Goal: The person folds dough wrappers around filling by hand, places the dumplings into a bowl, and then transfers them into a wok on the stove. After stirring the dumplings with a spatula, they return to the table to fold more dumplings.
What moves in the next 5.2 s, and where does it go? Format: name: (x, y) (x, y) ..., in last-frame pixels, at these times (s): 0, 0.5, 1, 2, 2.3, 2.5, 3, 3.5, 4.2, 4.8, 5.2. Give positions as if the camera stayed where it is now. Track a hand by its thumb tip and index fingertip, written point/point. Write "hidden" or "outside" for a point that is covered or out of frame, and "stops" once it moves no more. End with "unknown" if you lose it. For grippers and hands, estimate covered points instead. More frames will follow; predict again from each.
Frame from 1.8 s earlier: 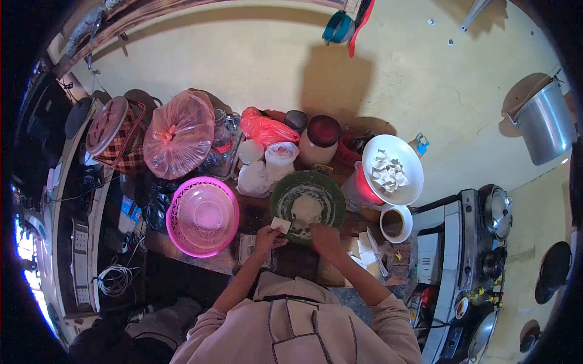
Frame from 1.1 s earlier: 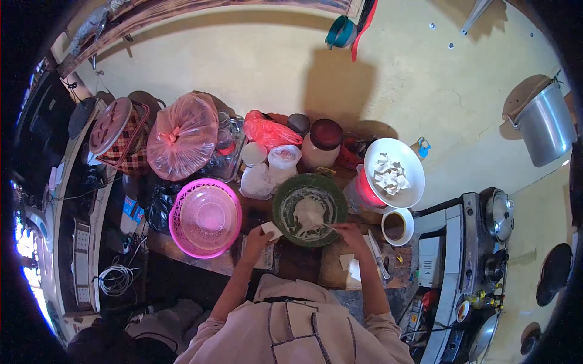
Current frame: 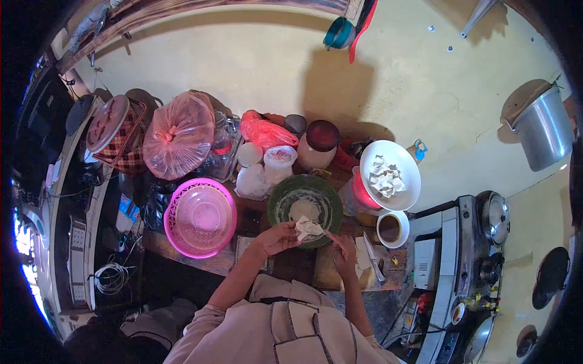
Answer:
metal spoon: (324, 232) (331, 234) (320, 219) hidden hidden hidden hidden hidden hidden hidden hidden
left hand: (296, 230)/(304, 225) (290, 231)/(299, 226) (295, 232)/(303, 225) (306, 235)/(308, 223) (303, 235)/(306, 224) (303, 238)/(308, 226) (304, 228)/(310, 221) (303, 226)/(301, 219) (309, 228)/(310, 221) (307, 230)/(309, 223) (309, 233)/(310, 226)
right hand: (336, 245)/(330, 235) (346, 244)/(340, 235) (329, 232)/(328, 222) (316, 237)/(318, 234) (323, 237)/(326, 233) (320, 245)/(320, 243) (315, 238)/(325, 233) (315, 238)/(328, 230) (320, 233)/(326, 225) (321, 230)/(326, 221) (319, 235)/(323, 223)

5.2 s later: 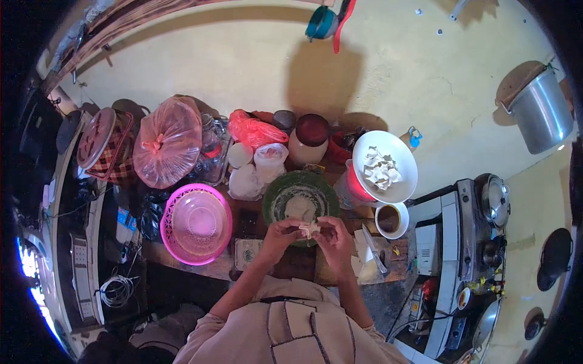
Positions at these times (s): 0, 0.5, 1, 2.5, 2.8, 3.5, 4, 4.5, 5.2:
square dough wrapper: (310, 229) (328, 232) (367, 158) hidden hidden hidden hidden hidden hidden
square dough wrapper: hidden hidden (344, 260) (346, 258) (290, 245) (269, 222) (275, 231) (288, 243) (283, 240)
metal spoon: hidden hidden hidden hidden hidden (321, 225) (313, 218) (310, 226) (302, 232)
left hand: (305, 234)/(305, 226) (281, 240)/(282, 238) (258, 248)/(260, 247) (276, 255)/(279, 255) (286, 245)/(285, 242) (266, 223)/(268, 222) (271, 232)/(274, 229) (282, 244)/(289, 242) (278, 241)/(281, 240)
right hand: (315, 234)/(318, 222) (332, 240)/(333, 226) (369, 166)/(366, 158) (352, 261)/(357, 251) (310, 237)/(312, 231) (331, 221)/(333, 221) (323, 223)/(320, 218) (315, 235)/(312, 228) (311, 239)/(310, 234)

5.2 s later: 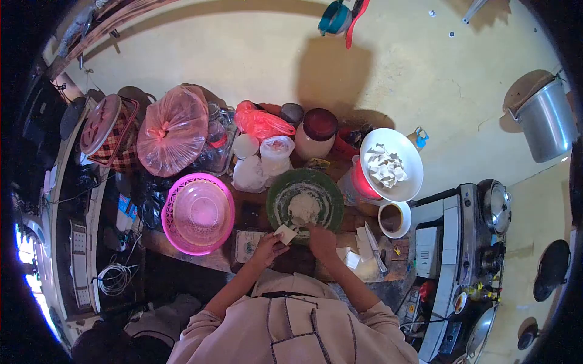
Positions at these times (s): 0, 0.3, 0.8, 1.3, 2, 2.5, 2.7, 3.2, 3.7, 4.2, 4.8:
square dough wrapper: (285, 234) (285, 237) (276, 236) (281, 236) (282, 236) (307, 219) (306, 224) (305, 225) (288, 216) (294, 228) (298, 227)
metal spoon: (304, 227) (319, 225) (321, 224) (302, 226) (323, 216) (326, 229) (326, 231) (328, 237) (340, 224) (327, 210) (327, 210)
left hand: (280, 234)/(283, 234) (282, 236)/(284, 235) (277, 233)/(278, 230) (280, 234)/(280, 228) (281, 234)/(281, 231) (299, 219)/(307, 214) (297, 223)/(306, 218) (293, 225)/(303, 219) (283, 217)/(290, 209) (285, 226)/(295, 220) (293, 227)/(300, 224)
right hand: (314, 234)/(313, 229) (328, 225)/(329, 224) (331, 223)/(331, 219) (313, 238)/(311, 231) (337, 221)/(337, 220) (336, 234)/(332, 230) (334, 236)/(331, 232) (341, 240)/(337, 236) (353, 236)/(351, 234) (315, 232)/(314, 223) (309, 237)/(307, 233)

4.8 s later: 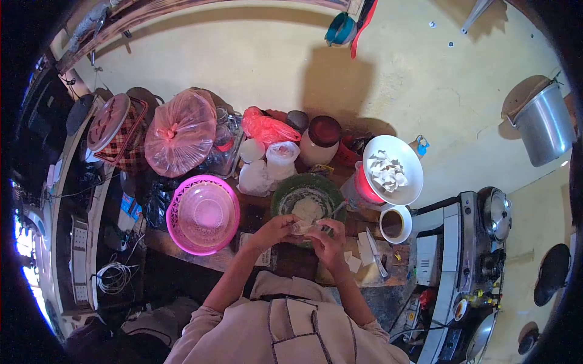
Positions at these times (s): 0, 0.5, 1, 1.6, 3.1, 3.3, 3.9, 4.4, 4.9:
square dough wrapper: (302, 227) (302, 231) (304, 232) (308, 230) (314, 230) (315, 231) (319, 235) (318, 238) (315, 233)
left hand: (299, 227)/(305, 225) (297, 230)/(303, 229) (296, 224)/(305, 217) (302, 228)/(309, 220) (311, 235)/(310, 224) (311, 236)/(310, 224) (313, 237)/(314, 227) (314, 240)/(314, 231) (309, 233)/(306, 224)
right hand: (313, 238)/(311, 233) (319, 236)/(320, 232) (312, 242)/(314, 239) (315, 239)/(321, 234) (322, 233)/(320, 229) (322, 235)/(322, 231) (323, 238)/(324, 231) (322, 242)/(322, 233) (321, 239)/(321, 227)

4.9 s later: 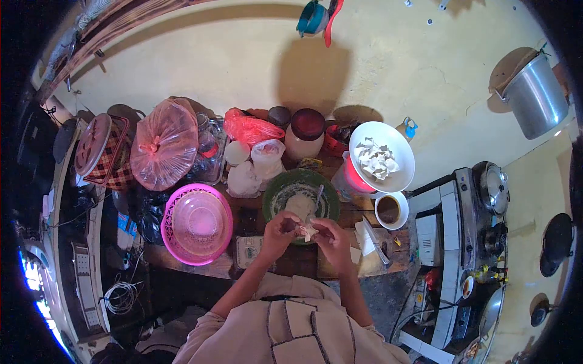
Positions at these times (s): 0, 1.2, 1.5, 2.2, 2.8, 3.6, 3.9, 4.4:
square dough wrapper: (308, 231) (386, 134) (394, 143) hidden hidden hidden hidden hidden
left hand: (302, 231)/(298, 223) (263, 242)/(262, 240) (263, 244)/(262, 241) (347, 281)/(348, 278) (399, 286)/(399, 286) (434, 296)/(434, 295) stops
right hand: (315, 236)/(313, 224) (390, 141)/(388, 137) (398, 147)/(394, 146) (384, 299)/(386, 295) (373, 341)/(373, 340) (440, 341)/(438, 342) (457, 327)/(453, 329) (458, 323)/(455, 325)

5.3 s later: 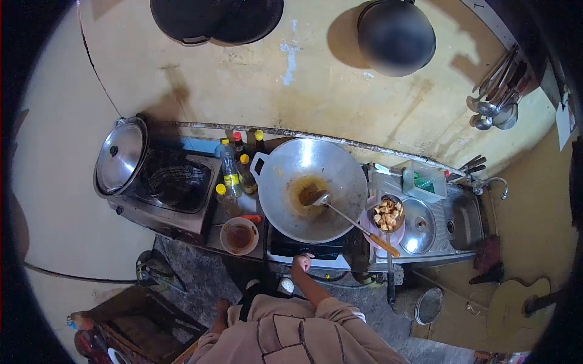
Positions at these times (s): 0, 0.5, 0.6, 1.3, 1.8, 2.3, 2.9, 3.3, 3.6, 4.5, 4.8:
metal spatula with wooden handle: (353, 221) (353, 221) (353, 221) (353, 221) (353, 221) (352, 216) (344, 211) (344, 214) (346, 219) (333, 221) (334, 222)
right hand: (308, 263)/(313, 255) (307, 262)/(312, 254) (303, 260)/(310, 257) (300, 259)/(309, 258) (379, 249)/(391, 233) (374, 247)/(384, 243) (356, 250)/(368, 243) (349, 258)/(359, 257) (350, 263)/(358, 263) (345, 257)/(356, 252) (344, 261)/(356, 253)

